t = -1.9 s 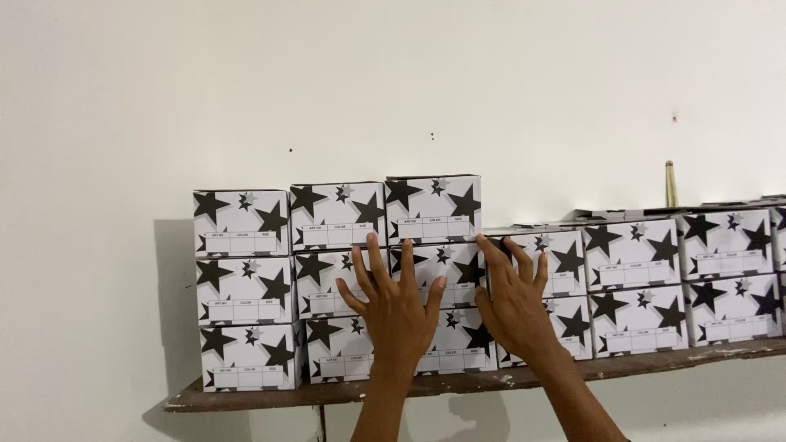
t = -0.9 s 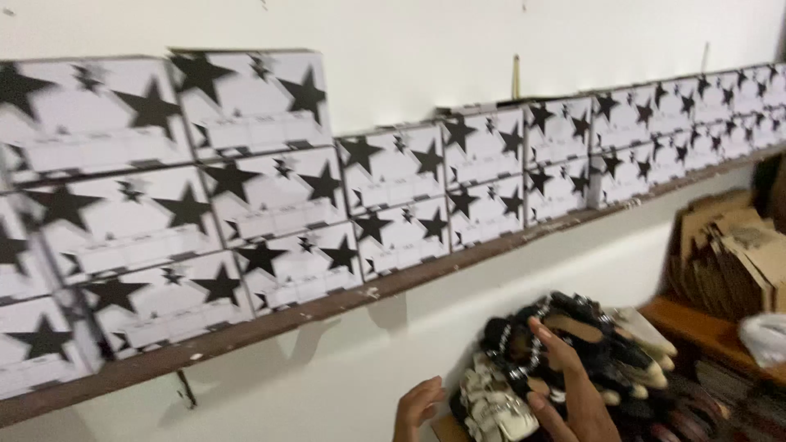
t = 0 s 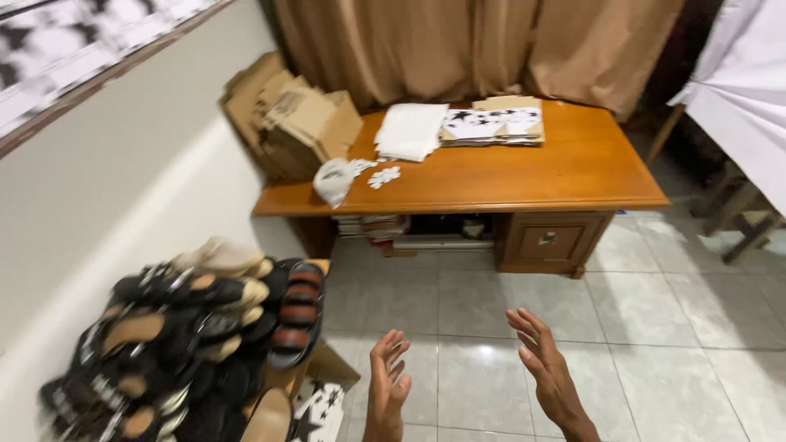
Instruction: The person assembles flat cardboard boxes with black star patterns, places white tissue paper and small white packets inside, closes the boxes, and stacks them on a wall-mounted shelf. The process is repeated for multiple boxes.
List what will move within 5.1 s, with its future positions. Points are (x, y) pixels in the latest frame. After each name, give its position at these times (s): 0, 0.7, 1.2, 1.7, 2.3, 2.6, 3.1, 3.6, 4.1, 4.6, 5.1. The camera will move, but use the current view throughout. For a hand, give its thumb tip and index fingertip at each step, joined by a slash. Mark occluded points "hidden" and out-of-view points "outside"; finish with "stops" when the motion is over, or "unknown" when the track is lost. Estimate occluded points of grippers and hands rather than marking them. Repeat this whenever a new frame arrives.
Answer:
left hand: (405, 375)/(391, 333) (464, 207)/(454, 199) (470, 139)/(465, 136) (472, 105)/(469, 108) (463, 111)/(462, 113) (464, 110)/(462, 115) (463, 112)/(461, 119) (464, 117)/(462, 123) (464, 129)/(459, 133) (472, 137)/(463, 150) (471, 120)/(465, 119)
right hand: (521, 346)/(519, 309) (538, 209)/(542, 196) (522, 154)/(528, 143) (511, 113)/(514, 107) (492, 105)/(497, 103) (483, 106)/(485, 105) (476, 114)/(476, 112) (470, 107)/(470, 104) (484, 89)/(485, 87) (497, 93)/(501, 92) (513, 73)/(519, 78)

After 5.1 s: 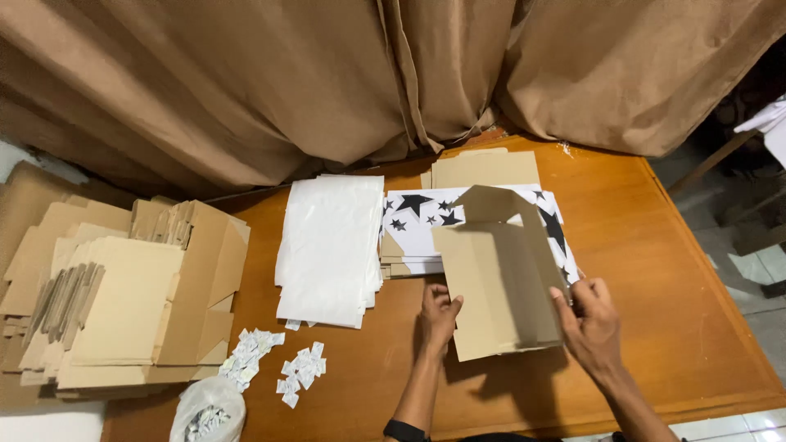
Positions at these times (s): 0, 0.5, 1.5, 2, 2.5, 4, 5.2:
star-patterned cardboard box: (504, 276) (500, 301) (493, 317) (491, 325) (482, 326) (486, 329) (495, 343)
left hand: (461, 300)/(447, 290) (448, 318)/(437, 297) (483, 338)/(454, 298) (493, 336)/(462, 304) (491, 342)/(459, 302) (494, 339)/(459, 300) (481, 317)/(444, 294)
right hand: (555, 292)/(569, 302) (559, 328)/(565, 310) (505, 366)/(504, 311) (508, 398)/(496, 321) (520, 381)/(510, 353) (510, 368)/(507, 351) (487, 290)/(465, 281)

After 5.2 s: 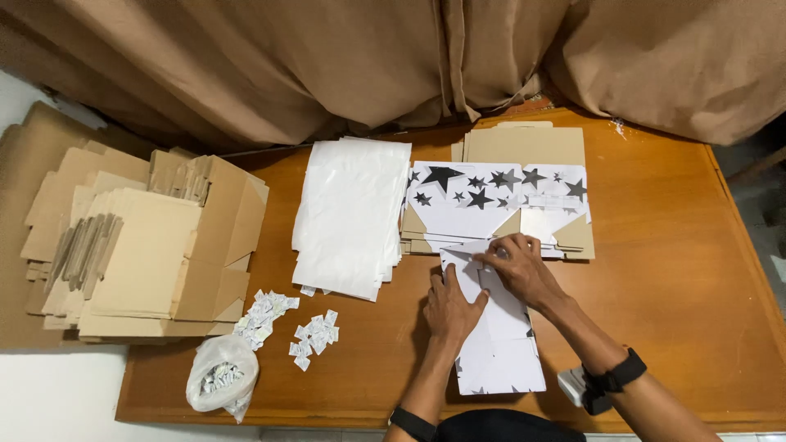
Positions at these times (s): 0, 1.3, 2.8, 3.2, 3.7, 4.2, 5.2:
star-patterned cardboard box: (494, 322) (492, 319) (508, 257) (502, 272) (504, 273) (505, 269) (526, 252)
left hand: (486, 295)/(451, 267) (491, 299)/(449, 253) (460, 301)/(438, 271) (461, 329)/(440, 301) (467, 325)/(442, 290) (465, 316)/(444, 291) (462, 311)/(430, 296)
right hand: (496, 269)/(475, 257) (524, 294)/(519, 279) (585, 316)/(596, 305) (573, 345)/(569, 326) (551, 333)/(581, 284) (555, 318)/(579, 281) (571, 306)/(581, 264)

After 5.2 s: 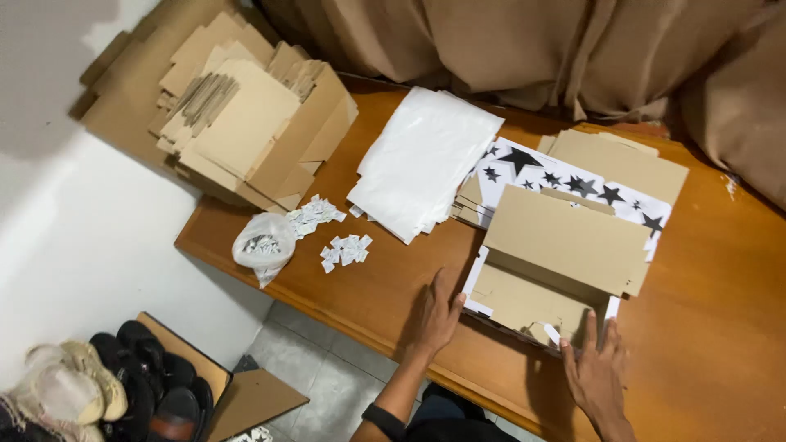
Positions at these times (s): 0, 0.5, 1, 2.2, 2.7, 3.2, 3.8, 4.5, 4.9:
white tissue paper sheet: (424, 162) (424, 162) (424, 162) (406, 142) (375, 153) (331, 159) (417, 302) (532, 313) (532, 312)
left hand: (462, 294)/(441, 268) (405, 290)/(384, 266) (349, 234)/(342, 216) (373, 213)/(373, 206) (361, 220)/(365, 216) (325, 201)/(332, 197) (379, 230)/(413, 210) (466, 254)/(465, 257) (468, 259)/(464, 260)
right hand: (563, 343)/(595, 313) (443, 303)/(455, 266) (374, 240)/(392, 215) (392, 225)/(400, 209) (370, 231)/(371, 220) (401, 238)/(430, 220) (474, 308)/(457, 299) (615, 345)/(614, 348) (602, 339)/(604, 347)

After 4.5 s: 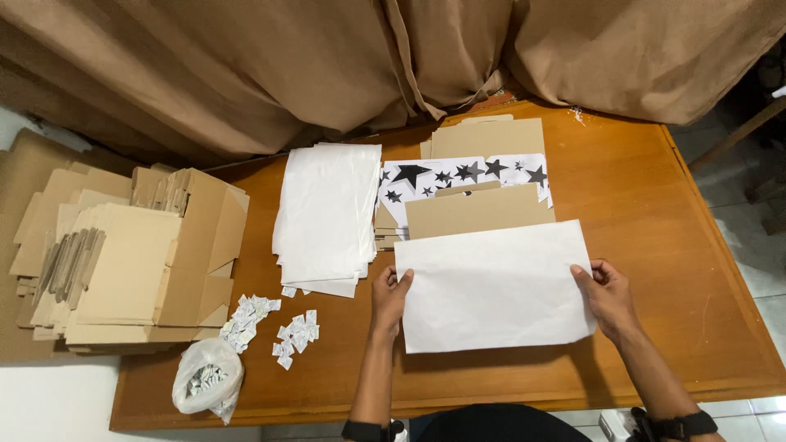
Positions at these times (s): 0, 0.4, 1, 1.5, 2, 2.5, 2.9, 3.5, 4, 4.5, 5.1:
left hand: (412, 271)/(413, 272) (419, 270)/(417, 273) (455, 289)/(457, 276) (463, 302)/(464, 271) (466, 304)/(467, 273) (471, 309)/(467, 272) (470, 310)/(469, 274) (459, 300)/(469, 281) (483, 330)/(469, 280) (477, 330)/(469, 274) (480, 290)/(474, 284)
right hand: (575, 268)/(575, 270) (563, 268)/(569, 273) (520, 295)/(513, 267) (508, 303)/(493, 266) (505, 307)/(494, 266) (504, 305)/(498, 263) (500, 307)/(499, 269) (517, 288)/(500, 272) (511, 306)/(499, 271) (515, 297)/(496, 269) (512, 295)/(501, 279)

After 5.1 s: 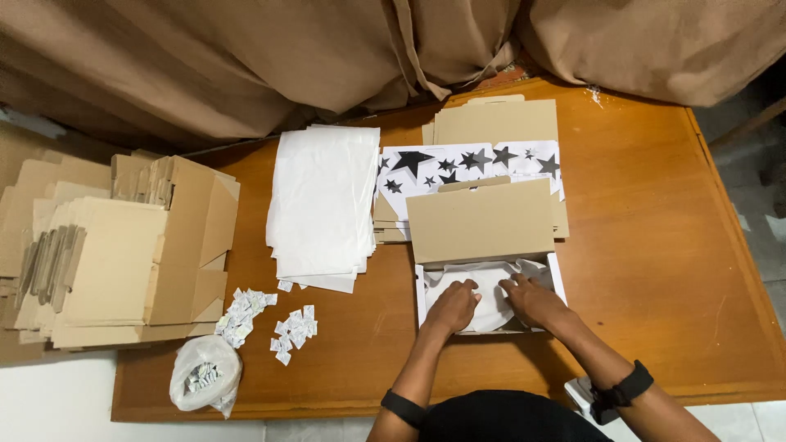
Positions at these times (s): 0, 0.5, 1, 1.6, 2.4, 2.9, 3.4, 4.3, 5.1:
small white packet: hidden hidden hidden hidden (274, 357) (283, 354) (287, 354) (373, 342) (477, 311)
left hand: (478, 295)/(473, 286) (477, 313)/(469, 300) (429, 302)/(425, 290) (301, 383)/(293, 372) (288, 366)/(277, 354) (283, 364)/(281, 352) (293, 358)/(292, 346) (369, 345)/(368, 336) (470, 309)/(466, 304)
right hand: (511, 301)/(502, 282) (501, 309)/(507, 294) (458, 306)/(459, 286) (323, 364)/(328, 340) (287, 359)/(278, 347) (285, 360)/(281, 342) (287, 364)/(281, 349) (372, 348)/(374, 335) (482, 315)/(480, 303)

